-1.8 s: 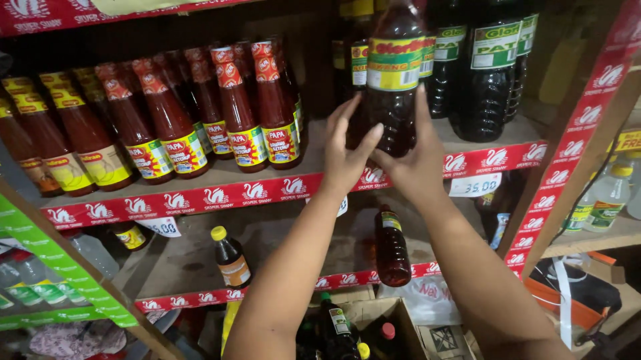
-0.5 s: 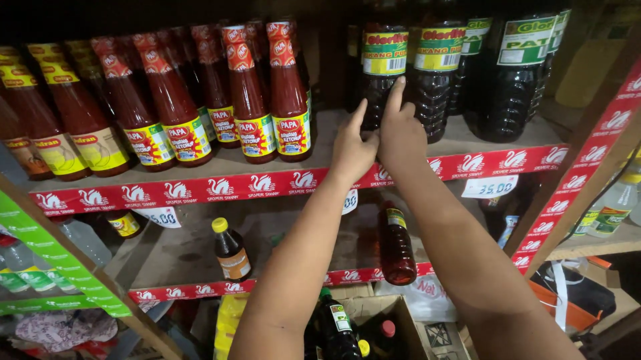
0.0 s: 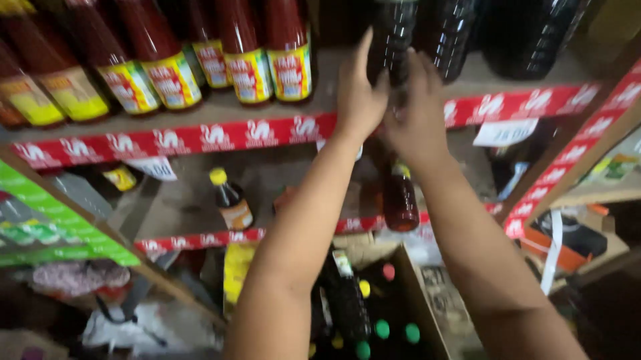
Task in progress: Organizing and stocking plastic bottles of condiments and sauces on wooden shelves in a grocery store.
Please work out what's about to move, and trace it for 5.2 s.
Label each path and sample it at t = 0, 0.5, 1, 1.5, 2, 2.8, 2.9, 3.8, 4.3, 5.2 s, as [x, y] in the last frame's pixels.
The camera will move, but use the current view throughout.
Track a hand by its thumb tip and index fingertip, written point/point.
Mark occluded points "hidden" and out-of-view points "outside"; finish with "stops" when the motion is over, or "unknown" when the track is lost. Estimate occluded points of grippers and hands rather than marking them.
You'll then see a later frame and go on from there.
red-capped vinegar bottle with yellow-green label: [400, 195] [400, 195] [394, 194] [379, 216] [401, 207] [419, 20] [417, 19] [409, 18] [393, 88] hidden
green-capped patis bottle: [348, 295] [348, 295] [348, 295] [348, 295] [348, 295] [348, 295] [348, 295] [348, 295] [348, 295] [341, 275]
green-capped patis bottle: [319, 310] [319, 310] [319, 310] [319, 310] [319, 310] hidden hidden hidden hidden [286, 274]
left hand: [386, 78]/[368, 33] [362, 243]/[355, 221] [361, 280]/[357, 264] [383, 238]/[375, 213] [408, 245]/[390, 195] [413, 79]/[383, 25] [410, 81]/[380, 30] [406, 76]/[384, 29] [384, 138]/[374, 102] [307, 304]/[289, 278]
right hand: [386, 102]/[413, 51] [394, 209]/[414, 195] [390, 217]/[412, 203] [373, 275]/[406, 245] [384, 265]/[428, 213] [392, 84]/[455, 12] [392, 83]/[451, 10] [398, 81]/[444, 14] [390, 138]/[421, 101] [343, 300]/[358, 266]

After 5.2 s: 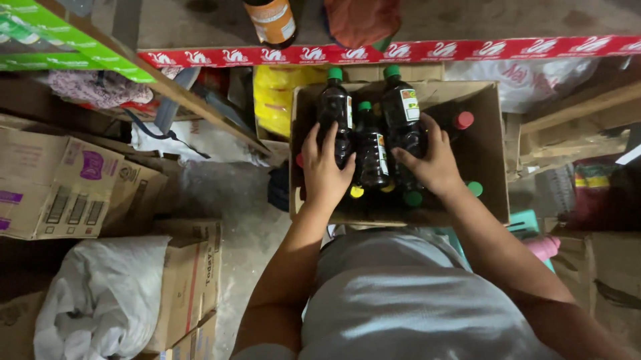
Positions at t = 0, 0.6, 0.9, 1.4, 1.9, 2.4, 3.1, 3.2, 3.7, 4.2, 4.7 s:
green-capped patis bottle: [405, 125] [404, 121] [405, 121] [412, 128] [536, 135] [547, 145] [548, 141] [553, 141] [578, 147] [595, 138] outside
green-capped patis bottle: [335, 118] [338, 118] [344, 119] [332, 131] [392, 154] [440, 144] [434, 162] stops
left hand: [353, 156]/[335, 123] [356, 146]/[330, 101] [356, 152]/[328, 103] [347, 143]/[314, 99] [406, 147]/[400, 119] [462, 152]/[439, 102] [518, 106]/[512, 72] [629, 32]/outside unknown
right hand: [397, 156]/[425, 114] [396, 154]/[423, 109] [397, 150]/[424, 106] [411, 150]/[423, 116] [554, 148]/[532, 129] [565, 159]/[547, 134] [564, 155]/[543, 127] [567, 155]/[544, 127] [593, 163]/[573, 127] [611, 159]/[593, 116] outside

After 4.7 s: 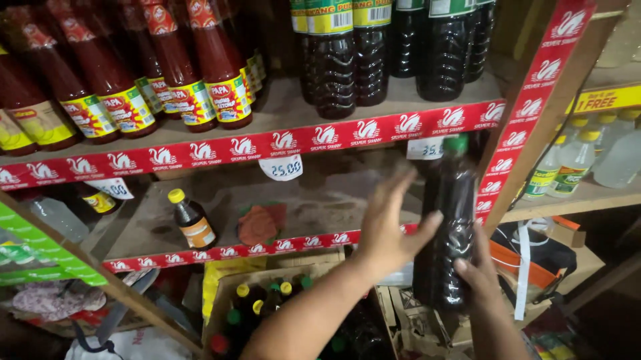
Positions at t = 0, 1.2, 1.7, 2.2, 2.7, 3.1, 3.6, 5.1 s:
green-capped patis bottle: [447, 228] [430, 27] [419, 31] [414, 30] [410, 31] [408, 29] [401, 30] [400, 26]
dark patis bottle with green-white label: [445, 40] [445, 40] [468, 16] [464, 17] [463, 25] [460, 23] [443, 28] [438, 24]
left hand: [435, 218]/[408, 170] [423, 95]/[399, 62] [426, 110]/[390, 60] [412, 103]/[388, 60] [405, 90]/[395, 60] [401, 89]/[393, 70] [404, 91]/[395, 64] [409, 92]/[408, 57]
right hand: [461, 264]/[471, 219] [399, 71]/[453, 22] [438, 79]/[491, 32] [440, 81]/[492, 30] [434, 86]/[486, 34] [436, 85]/[483, 37] [431, 90]/[461, 45] [431, 76]/[441, 71]

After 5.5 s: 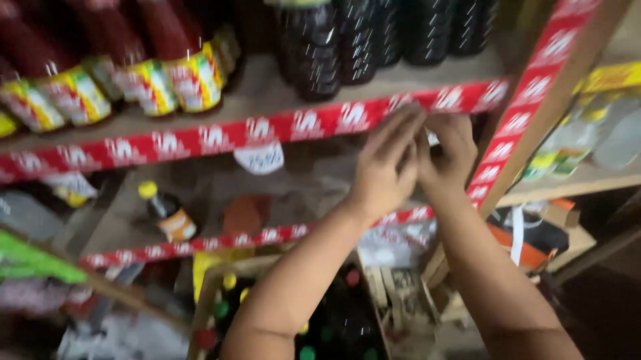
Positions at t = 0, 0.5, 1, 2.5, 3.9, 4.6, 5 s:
green-capped patis bottle: [353, 315] [353, 315] [332, 299] [369, 264] [497, 22] outside [497, 4]
left hand: [410, 145]/[418, 113] [312, 289]/[304, 269] [270, 316]/[252, 282] [339, 353]/[321, 279] [436, 126]/[430, 67] [429, 106]/[426, 67] [416, 91]/[412, 60]
right hand: [420, 133]/[425, 122] [330, 286]/[326, 278] [309, 317]/[320, 271] [342, 301]/[385, 254] [440, 69]/[544, 4] [447, 47]/outside [430, 77]/[440, 43]

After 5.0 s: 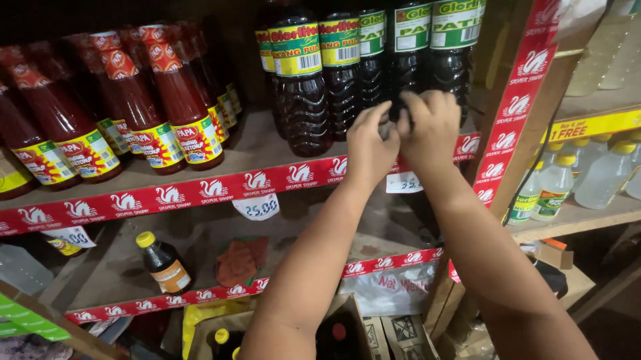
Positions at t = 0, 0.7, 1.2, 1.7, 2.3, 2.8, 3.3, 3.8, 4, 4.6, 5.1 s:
green-capped patis bottle: [373, 60] [373, 60] [373, 60] [373, 60] [356, 56] [355, 58] [373, 66] [398, 71] [397, 70] [404, 71] [407, 68]
green-capped patis bottle: [451, 58] [438, 56] [438, 56] [438, 56] [438, 56] [438, 56] [438, 56] [438, 56] [438, 56] [444, 66] [447, 65]
left hand: [394, 127]/[389, 102] [391, 151]/[393, 127] [367, 169]/[370, 145] [373, 128]/[368, 103] [371, 133]/[360, 108] [364, 128]/[356, 107] [372, 135]/[355, 98] [369, 136]/[356, 99] [370, 135]/[359, 100] [411, 124]/[380, 65] [412, 122]/[387, 65]
right hand: [405, 114]/[410, 88] [410, 135]/[407, 126] [383, 112]/[387, 96] [381, 73]/[386, 56] [353, 78]/[375, 70] [345, 73]/[376, 65] [361, 72]/[385, 68] [398, 74]/[423, 69] [396, 72]/[415, 61] [427, 115]/[456, 63] [428, 118]/[458, 58]

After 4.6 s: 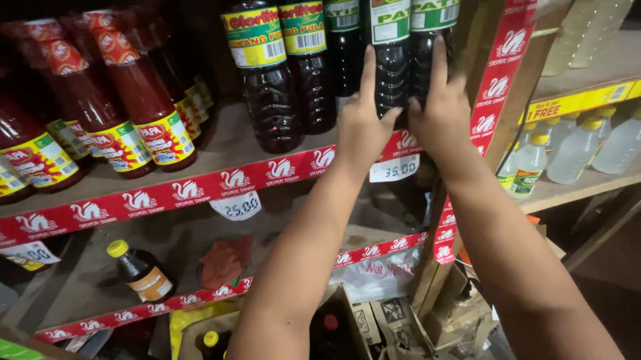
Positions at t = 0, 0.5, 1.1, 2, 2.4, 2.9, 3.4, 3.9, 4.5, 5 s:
red-capped vinegar bottle with yellow-green label: [263, 72] [263, 72] [263, 72] [281, 69] [279, 67] [270, 70] [274, 71] [271, 69] stops
dark vinegar bottle with yellow-green label: [309, 60] [309, 60] [309, 60] [325, 59] [323, 57] [320, 60] [322, 61] [320, 63] [322, 57] [324, 57]
left hand: [399, 109]/[365, 46] [399, 106]/[371, 45] [294, 122]/[237, 77] [308, 126]/[248, 76] [306, 123]/[245, 78] [301, 124]/[236, 76] [301, 112]/[251, 79] [298, 105]/[247, 75] [300, 103]/[236, 68] [299, 109]/[239, 68]
right hand: [414, 99]/[444, 41] [415, 101]/[446, 36] [328, 109]/[346, 51] [320, 102]/[353, 37] [319, 103]/[350, 36] [319, 108]/[346, 40] [320, 108]/[351, 49] [313, 109]/[351, 44] [315, 105]/[353, 43] [318, 106]/[352, 44]

